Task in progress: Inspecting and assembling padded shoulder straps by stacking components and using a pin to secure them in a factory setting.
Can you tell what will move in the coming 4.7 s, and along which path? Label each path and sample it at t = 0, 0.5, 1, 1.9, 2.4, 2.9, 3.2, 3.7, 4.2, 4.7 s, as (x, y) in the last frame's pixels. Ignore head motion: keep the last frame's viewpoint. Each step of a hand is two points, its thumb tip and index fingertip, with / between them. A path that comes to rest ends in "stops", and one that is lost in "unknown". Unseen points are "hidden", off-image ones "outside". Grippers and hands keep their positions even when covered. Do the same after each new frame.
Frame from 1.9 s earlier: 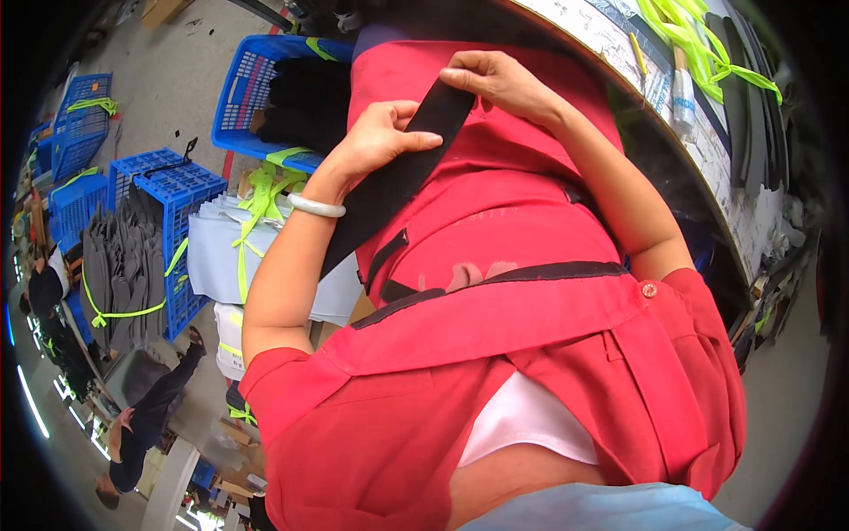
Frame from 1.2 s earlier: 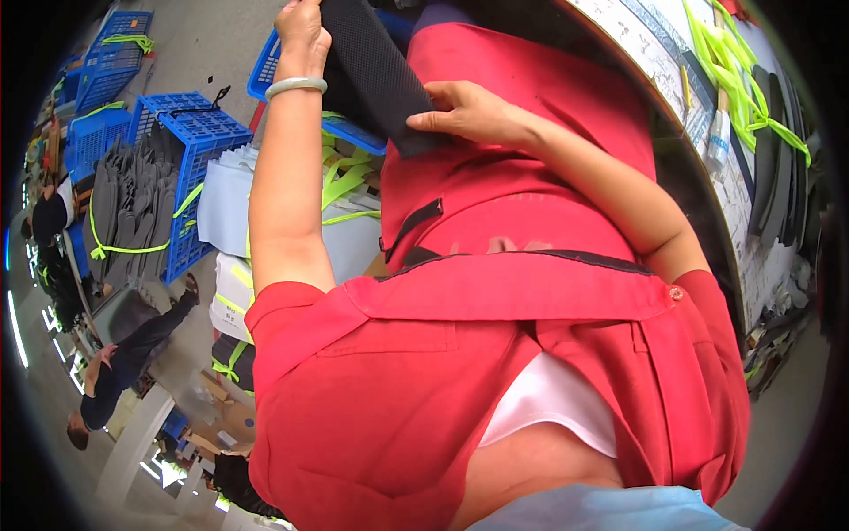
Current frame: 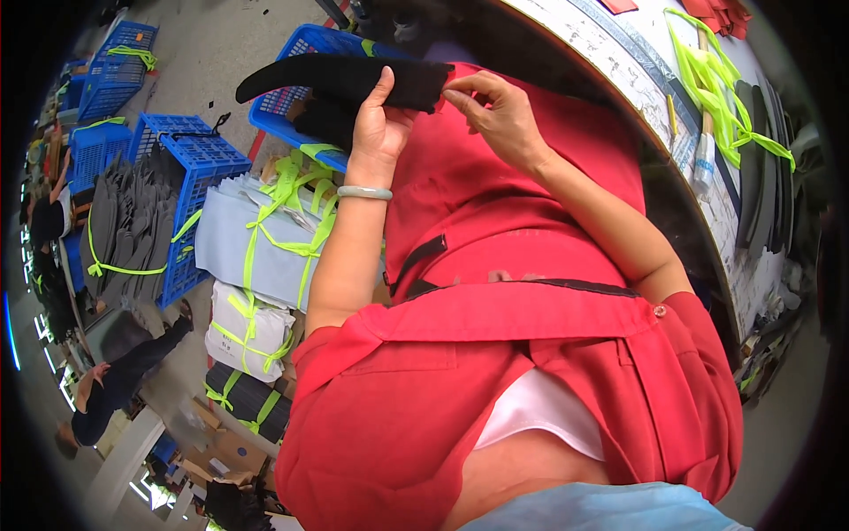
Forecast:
black padded shoulder strap: (342, 77) (340, 75) (369, 112) (358, 100) (349, 82) (362, 75) (366, 90) (362, 97) (370, 89) (370, 89)
left hand: (384, 69)/(401, 67) (418, 77)/(427, 71) (258, 111)/(277, 103) (416, 119)/(411, 106) (457, 132)/(459, 120) (439, 129)/(436, 113) (407, 137)/(405, 125) (395, 118)/(397, 122) (413, 167)/(419, 165) (374, 129)/(376, 126)
right hand: (453, 95)/(452, 91) (467, 95)/(458, 94) (483, 123)/(474, 120) (482, 137)/(480, 140) (455, 116)/(466, 111) (450, 112)/(459, 117) (455, 105)/(452, 111) (466, 108)/(460, 113) (471, 122)/(468, 128) outside

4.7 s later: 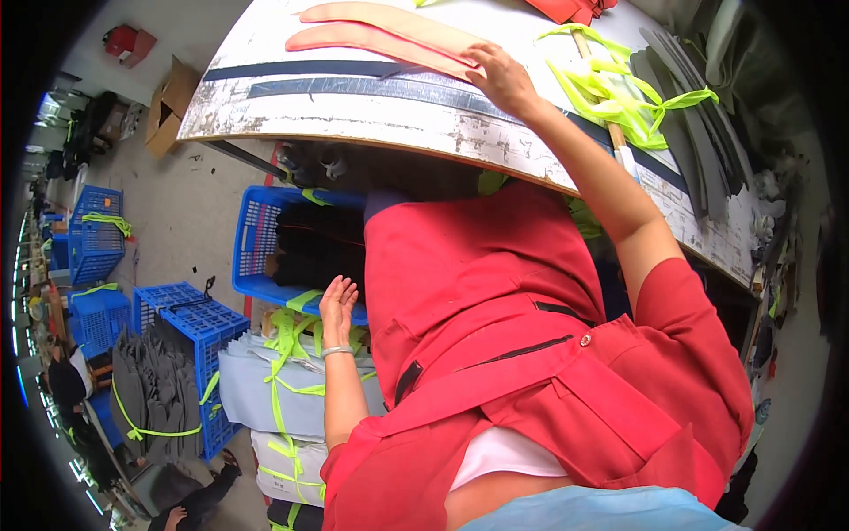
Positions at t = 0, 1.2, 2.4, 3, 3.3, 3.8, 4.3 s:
red and black fabric strap sleeve: (395, 23) (434, 183) (409, 88) stops
large stack of grey foam strips: (690, 122) (690, 122) (677, 120) (660, 124) (679, 134) (686, 140) (663, 111)
neon yellow tie ribbon: (617, 96) (617, 96) (617, 96) (617, 96) (612, 91) (598, 79) (561, 62)
left hand: (339, 282)/(340, 276) (382, 131)/(388, 132) (671, 160)/(666, 131) (682, 129)/(634, 121) (684, 130)/(652, 127) (649, 110)/(653, 126) (584, 81)/(611, 97)
right hand: (466, 77)/(462, 62) (720, 146)/(726, 144) (709, 129)/(713, 121) (692, 114)/(681, 130) (702, 137)/(689, 146) (711, 140)/(690, 144) (694, 86)/(663, 80)

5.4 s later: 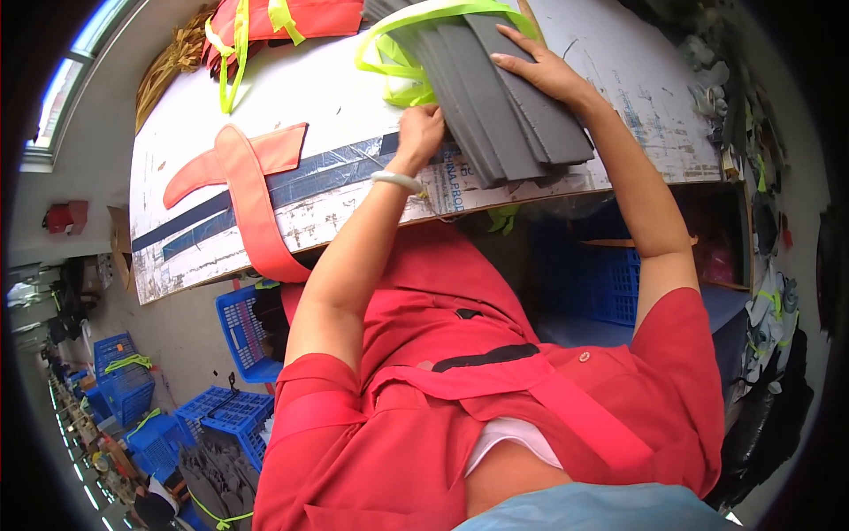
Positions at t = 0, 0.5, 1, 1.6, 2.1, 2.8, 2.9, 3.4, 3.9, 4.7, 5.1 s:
large stack of grey foam strips: (488, 86) (429, 93) (426, 86) (425, 77) (434, 75) (425, 73) (421, 69) (428, 65) (434, 65) (443, 68) (444, 78)
neon yellow tie ribbon: (405, 46) (390, 27) (374, 32) (376, 26) (333, 26) (318, 39) (324, 45) (357, 31) (365, 22) (385, 41) (385, 41)
left hand: (441, 100)/(451, 112) (406, 117)/(380, 108) (396, 119)/(371, 100) (432, 100)/(413, 69) (475, 75)/(470, 62) (475, 79)/(476, 63) (481, 78)/(482, 60) (482, 88)/(485, 75) (487, 89)/(492, 80) (482, 89)/(488, 68) (413, 121)/(400, 93)
right hand: (495, 58)/(498, 34) (405, 79)/(406, 34) (398, 74)/(385, 40) (405, 20)/outside (342, 0)/outside (289, 45)/(284, 43) (305, 34)/(300, 31) outside outside outside (528, 68)/(541, 38)

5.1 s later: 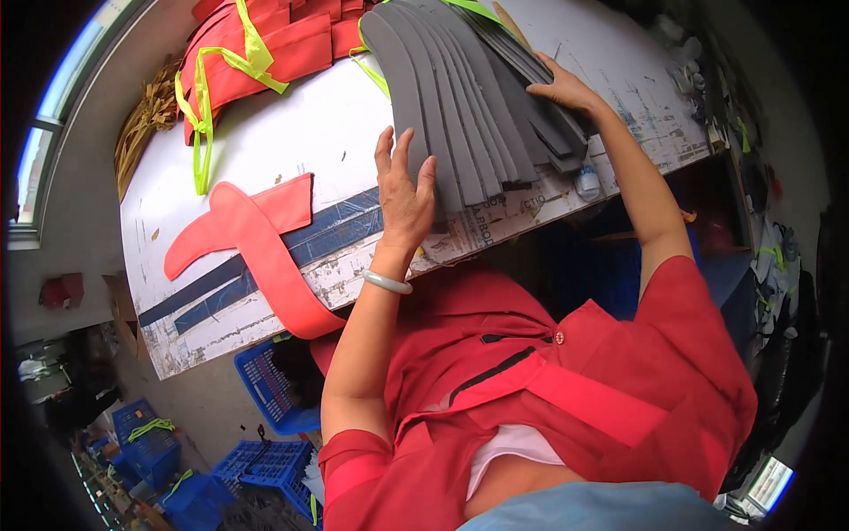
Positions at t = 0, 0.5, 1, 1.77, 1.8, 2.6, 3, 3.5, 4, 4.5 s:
red and black fabric strap sleeve: (269, 265) (269, 265) (269, 265) (306, 262) (311, 265) (333, 286) (274, 310) (303, 392) (339, 398) (335, 409)
small bunch of grey foam strips: (541, 82) (589, 88) (593, 172) (386, 277) stops
single grey foam strip: hidden hidden hidden (352, 206) (321, 224) (362, 331) (345, 353) (395, 415) (402, 420) (403, 421)
left hand: (433, 161)/(415, 132) (460, 198)/(438, 170) (480, 206)/(452, 174) (340, 313)/(339, 303) (358, 311)/(356, 301) (276, 336)/(292, 321) (244, 372)/(252, 363) (268, 436)/(278, 427) (275, 439)/(282, 415) (287, 458)/(287, 413)
right hand: (528, 85)/(533, 50) (611, 108)/(588, 62) (613, 181)/(603, 96) (344, 215)/(328, 163) (348, 248)/(330, 198) (396, 333)/(381, 309) (353, 357)/(335, 331) (335, 424)/(343, 412) (316, 426)/(315, 403) (318, 423)/(318, 399)

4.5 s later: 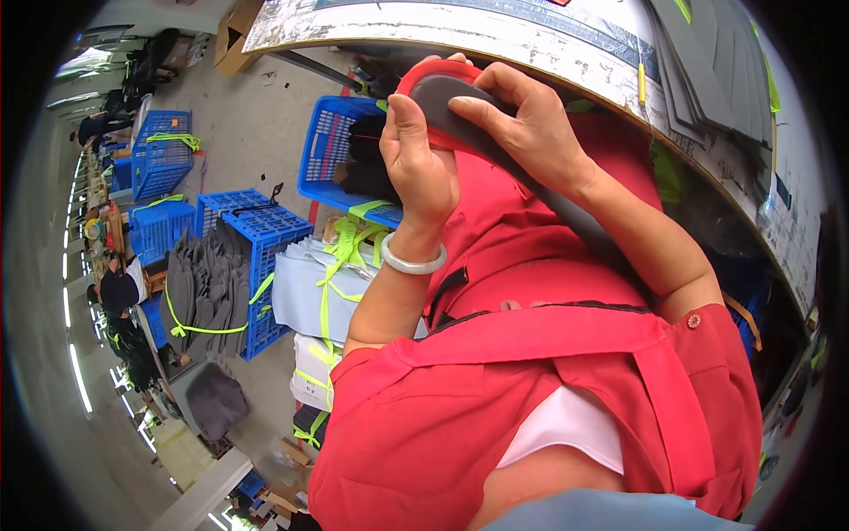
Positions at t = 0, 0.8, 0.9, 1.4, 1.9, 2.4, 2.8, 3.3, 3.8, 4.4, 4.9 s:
red and black fabric strap sleeve: (458, 135) (421, 153) (413, 159) (422, 184) (426, 180) (425, 169) (432, 186) (474, 144) (437, 73) (411, 118) (427, 119)
single grey foam strip: (547, 192) (518, 194) (517, 200) (538, 211) (539, 209) (545, 205) (547, 216) (561, 210) (574, 197) (538, 197) (560, 216)
left hand: (385, 98)/(440, 62) (380, 125)/(420, 103) (389, 126)/(418, 112) (427, 163)/(447, 154) (429, 165)/(450, 155) (427, 157)/(447, 149) (427, 163)/(446, 154) (464, 141)/(465, 136) (422, 124)/(447, 100) (438, 94)/(471, 83) (457, 95)/(476, 91)
right hand: (458, 105)/(471, 95) (439, 137)/(425, 126) (434, 150)/(424, 140) (443, 179)/(443, 175) (445, 179)/(447, 170) (451, 178)/(448, 164) (450, 183)/(452, 177) (481, 145)/(484, 152) (465, 95)/(456, 78) (473, 102)/(462, 52) (507, 164)/(474, 127)

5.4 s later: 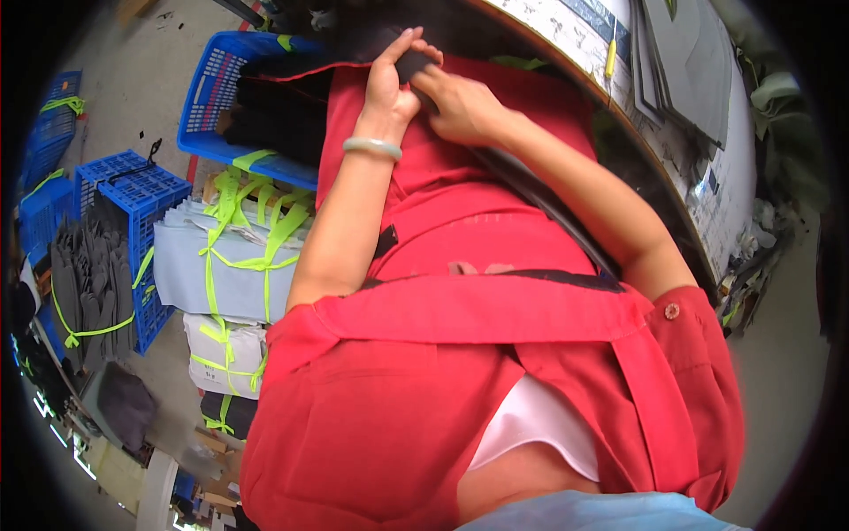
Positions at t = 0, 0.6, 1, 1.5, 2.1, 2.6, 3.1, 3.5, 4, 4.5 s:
red and black fabric strap sleeve: (348, 53) (348, 45) (343, 36) (349, 34) (356, 33) (370, 38) (361, 37) (357, 39) (363, 38) (384, 44)
single grey foam strip: (511, 173) (508, 181) (497, 161) (499, 174) (491, 154) (489, 155) (485, 153) (441, 121) (473, 140) (443, 115)
left hand: (391, 30)/(408, 32) (392, 32)/(415, 34) (414, 38)/(426, 31) (407, 41)/(413, 33) (412, 41)/(415, 35) (413, 38)/(420, 36) (411, 38)/(428, 39) (415, 45)/(419, 40) (418, 40)/(421, 37) (414, 27)/(422, 34)

